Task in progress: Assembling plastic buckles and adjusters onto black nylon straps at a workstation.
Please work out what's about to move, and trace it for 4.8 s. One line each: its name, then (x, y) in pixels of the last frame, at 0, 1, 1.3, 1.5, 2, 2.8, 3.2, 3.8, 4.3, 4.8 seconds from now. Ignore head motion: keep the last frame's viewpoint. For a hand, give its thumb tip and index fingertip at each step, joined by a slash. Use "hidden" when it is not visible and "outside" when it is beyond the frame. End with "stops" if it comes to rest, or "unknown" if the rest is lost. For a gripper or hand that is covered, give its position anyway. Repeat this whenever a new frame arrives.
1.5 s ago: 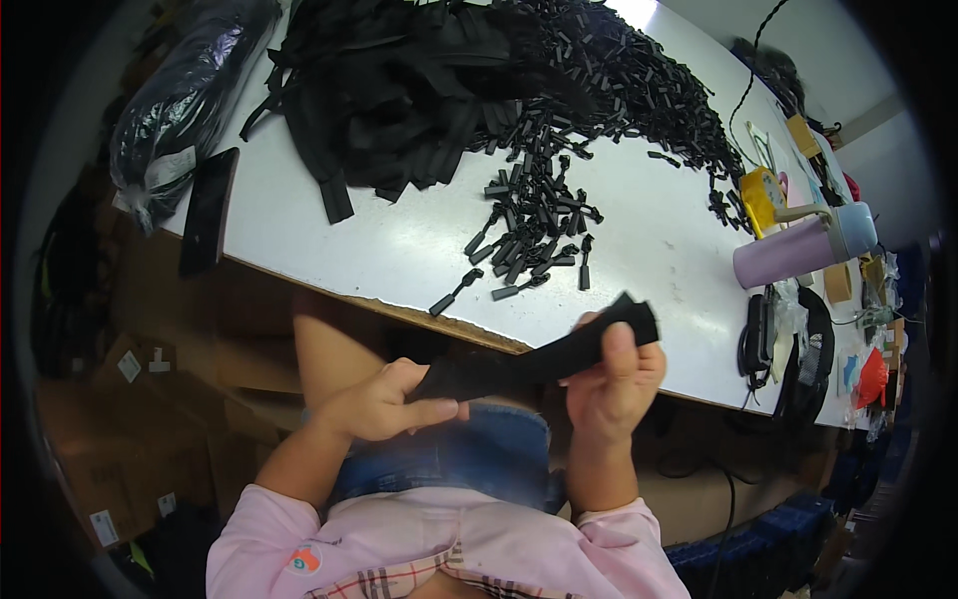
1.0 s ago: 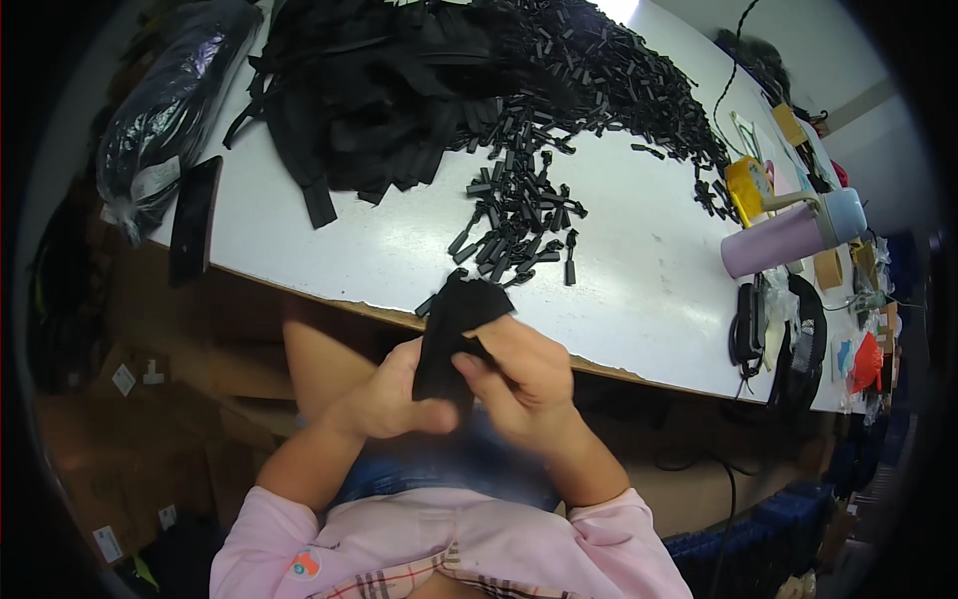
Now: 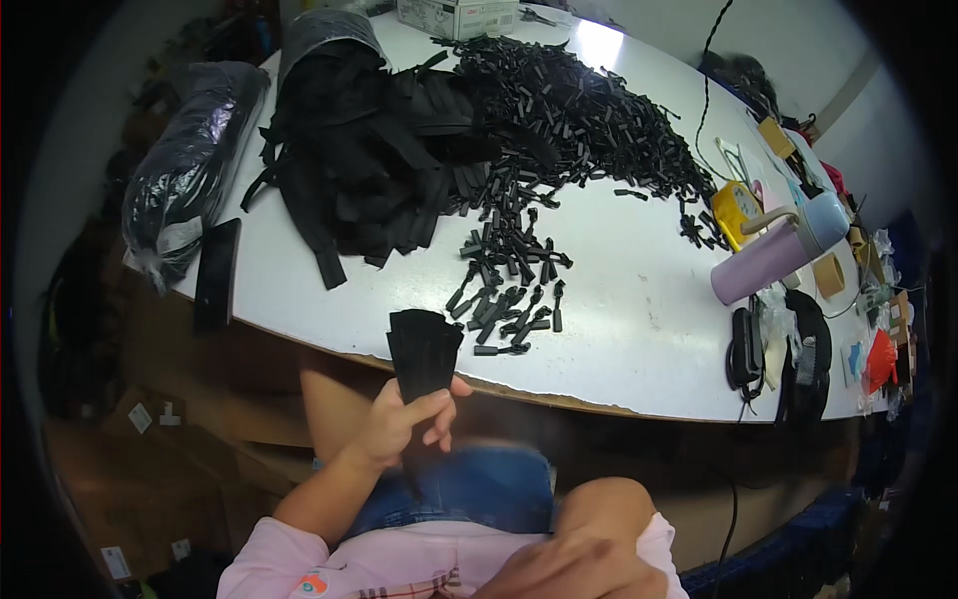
bundle of black fabric strips: (424, 364) (402, 405) (383, 394) (426, 380) (472, 399) (468, 458) (414, 360) (446, 374) (439, 375) (435, 383)
black zipper slider with pull tab: (500, 350) (500, 350) (500, 350) (500, 350) (500, 350) (500, 350) (495, 346) (490, 374) (479, 383) (478, 395)
left hand: (445, 393)/(463, 391) (428, 437)/(444, 432) (414, 425)/(428, 419) (454, 418)/(468, 414) (493, 442)/(502, 435) (486, 444)/(495, 428) (446, 388)/(454, 377) (478, 400)/(479, 393) (473, 405)/(474, 399) (467, 404)/(469, 382)

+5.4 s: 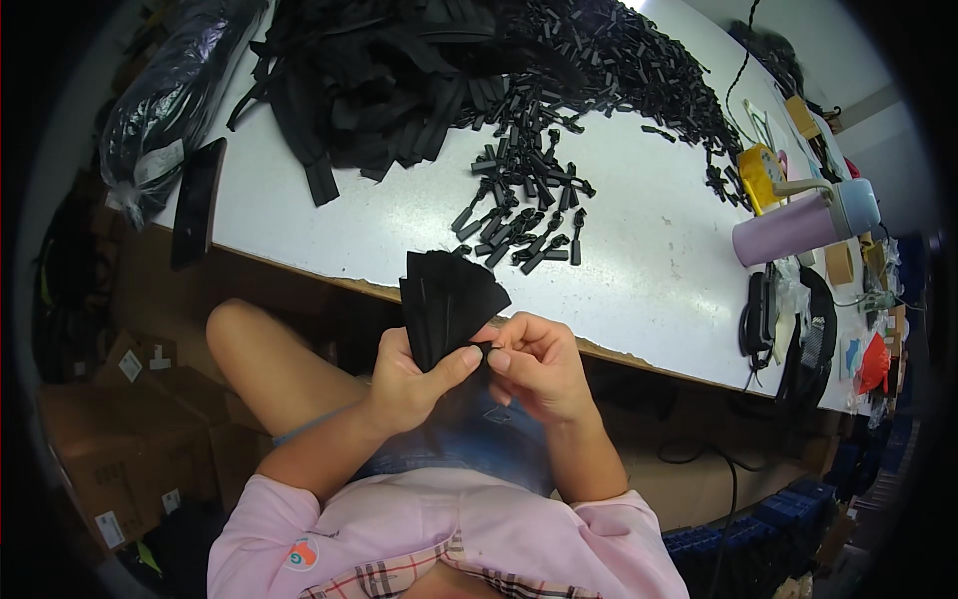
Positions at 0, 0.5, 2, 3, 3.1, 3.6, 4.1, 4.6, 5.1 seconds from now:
bundle of black fabric strips: (445, 310) (438, 306) (456, 369) (434, 335) (434, 343) (447, 311) (460, 325) (425, 330) (438, 302)
left hand: (472, 352)/(486, 330) (478, 346)/(486, 323) (475, 378)/(479, 352) (469, 373)/(469, 355) (471, 379)/(474, 362) (461, 334)/(471, 352) (464, 343)/(458, 372) (454, 345)/(462, 310) (461, 331)/(472, 352)
right hand: (493, 354)/(494, 352) (495, 349)/(494, 348) (494, 374)/(497, 354) (483, 381)/(490, 368) (483, 390)/(490, 380) (542, 260)/(558, 220) (569, 312)/(556, 312) (455, 356)/(449, 332) (500, 330)/(512, 290)

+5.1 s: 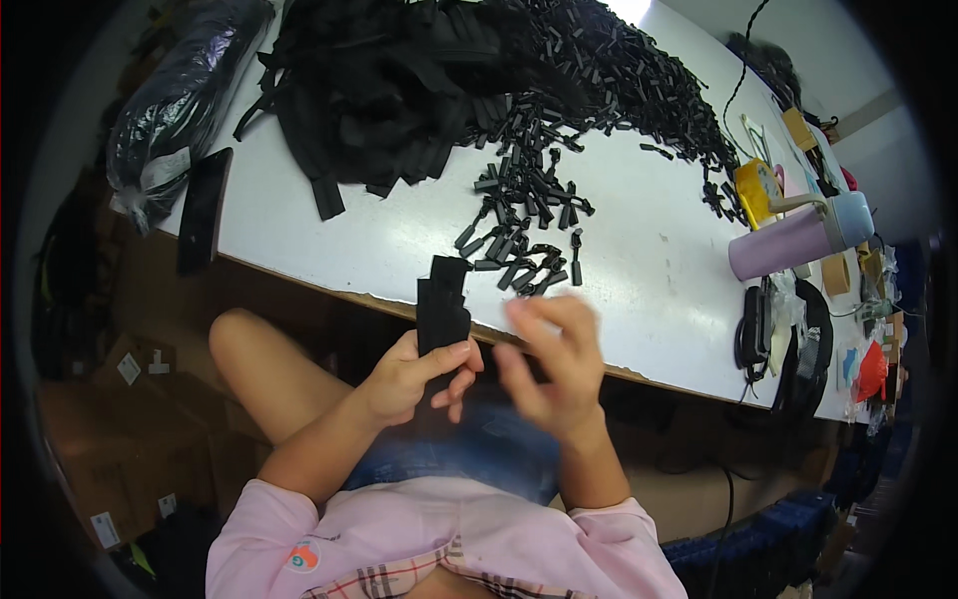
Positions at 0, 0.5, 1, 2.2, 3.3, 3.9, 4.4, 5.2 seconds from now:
bundle of black fabric strips: (442, 317) (431, 328) (419, 349) (430, 312) (440, 319) (407, 332) (431, 328) (430, 326)
black zipper slider with pull tab: (548, 282) (548, 282) (548, 282) (553, 287) (492, 314) (485, 349) hidden hidden
left hand: (464, 346)/(474, 366) (476, 375)/(475, 358) (471, 371)/(473, 359) (475, 356)/(474, 346) (486, 360)/(485, 350) (476, 362)/(475, 337) (483, 371)/(491, 356) (482, 367)/(483, 350)
right hand: (501, 345)/(514, 307) (504, 371)/(509, 367) (492, 360)/(493, 347) (555, 328)/(560, 319) (504, 356)/(508, 344) (491, 364)/(494, 354) (501, 371)/(503, 369) (496, 368)/(490, 366)

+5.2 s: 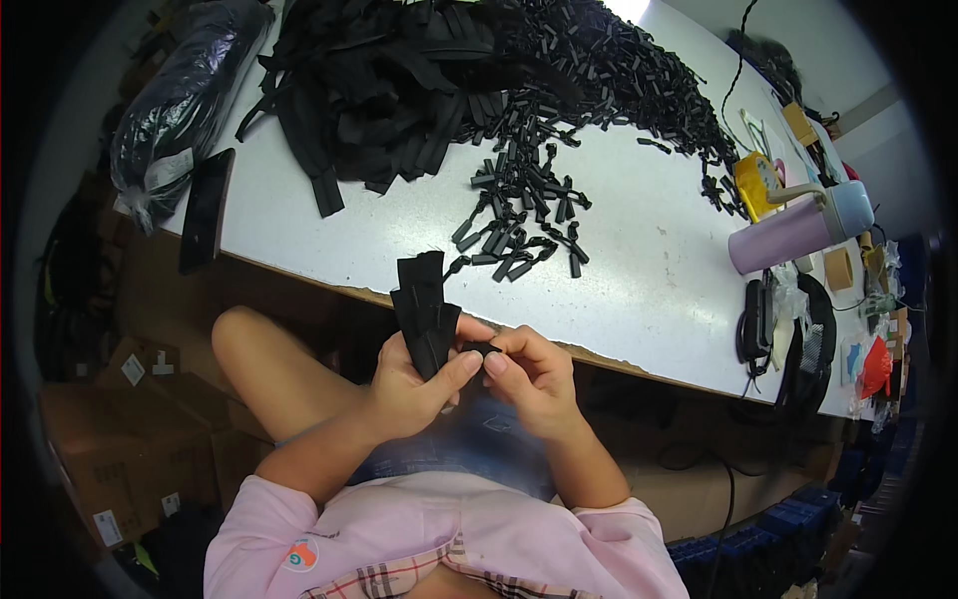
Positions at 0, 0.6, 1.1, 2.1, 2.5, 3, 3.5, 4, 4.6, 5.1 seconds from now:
bundle of black fabric strips: (425, 319) (406, 307) (457, 328) (458, 422) (430, 298) (443, 306) (430, 316) stops
black zipper slider with pull tab: (528, 265) (528, 265) (528, 265) (528, 265) (521, 273) (512, 290) (481, 311) hidden hidden hidden
left hand: (477, 359)/(478, 342) (453, 335)/(453, 336) (480, 381)/(490, 362) (479, 380)/(490, 370) (465, 334)/(465, 327) (486, 342)/(481, 335) (479, 343)/(476, 330) (478, 350)/(483, 333) (481, 347)/(490, 330) (478, 356)/(482, 336)
right hand: (492, 361)/(485, 359) (465, 399)/(468, 378) (473, 363)/(474, 338) (491, 354)/(485, 357) (561, 269)/(561, 259) (521, 321)/(532, 310) (500, 343)/(505, 331) (498, 351)/(500, 348) (490, 351)/(496, 346) (489, 359)/(488, 357)

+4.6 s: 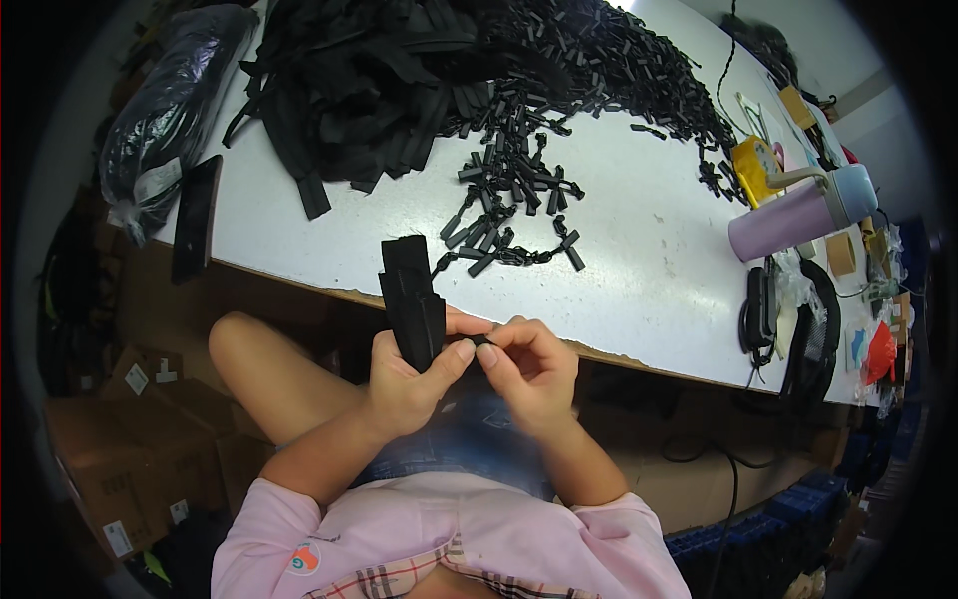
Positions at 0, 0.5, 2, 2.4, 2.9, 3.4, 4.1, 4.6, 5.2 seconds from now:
bundle of black fabric strips: (413, 305) (414, 310) (423, 374) (426, 299) (427, 306) (411, 307) (412, 302) (410, 296) (457, 310)
black zipper slider with pull tab: (560, 247) (560, 247) (560, 247) (524, 269) (470, 302) (485, 325) (479, 341) (498, 331) hidden
left hand: (471, 346)/(480, 328) (469, 356)/(473, 334) (470, 366)/(475, 356) (464, 337)/(468, 330) (475, 342)/(476, 334) (470, 340)/(469, 320) (471, 344)/(475, 322) (466, 340)/(471, 341) (477, 355)/(482, 355)
right hand: (482, 349)/(488, 344) (481, 358)/(480, 356) (487, 349)/(481, 348) (545, 278)/(548, 273) (498, 339)/(499, 320) (483, 348)/(488, 334) (483, 351)/(486, 343) (486, 355)/(494, 344) (474, 347)/(485, 306)

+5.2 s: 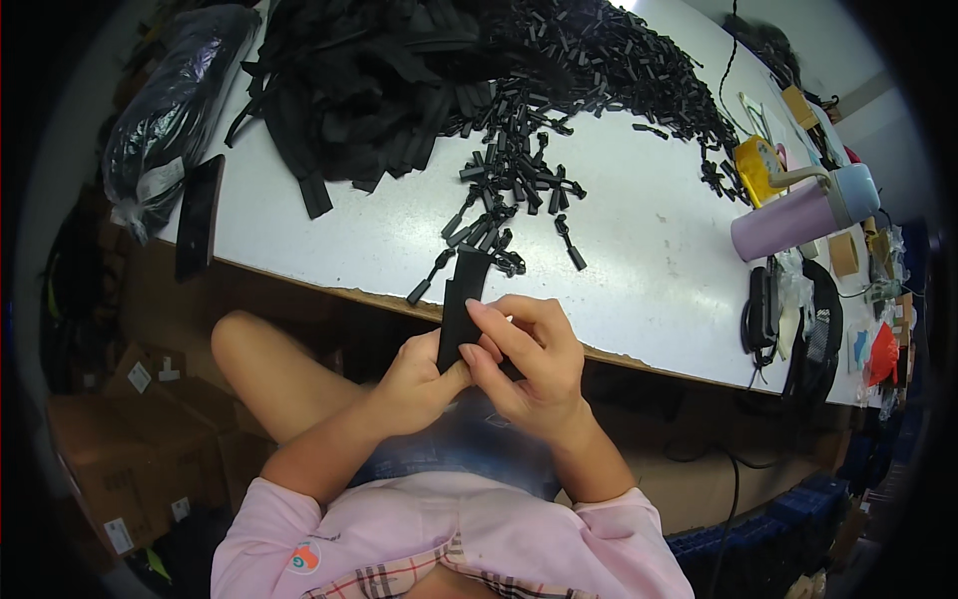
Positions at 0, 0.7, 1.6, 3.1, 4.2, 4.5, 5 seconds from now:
bundle of black fabric strips: (461, 308) (435, 310) (424, 295) (423, 295) (418, 283) (474, 315) (431, 351)
black zipper slider with pull tab: (487, 262) (487, 262) (505, 261) (481, 332) hidden hidden hidden
left hand: (481, 353)/(486, 353) (473, 347)/(474, 338) (468, 330)/(469, 323) (476, 334)/(486, 313) (453, 317)/(458, 325) (479, 358)/(478, 348) (471, 362)/(467, 348)
right hand: (478, 345)/(490, 305) (498, 341)/(497, 337) (536, 285)/(540, 276) (489, 344)/(489, 338) (457, 385)/(464, 361) (468, 355)/(478, 338) (489, 358)/(484, 355)

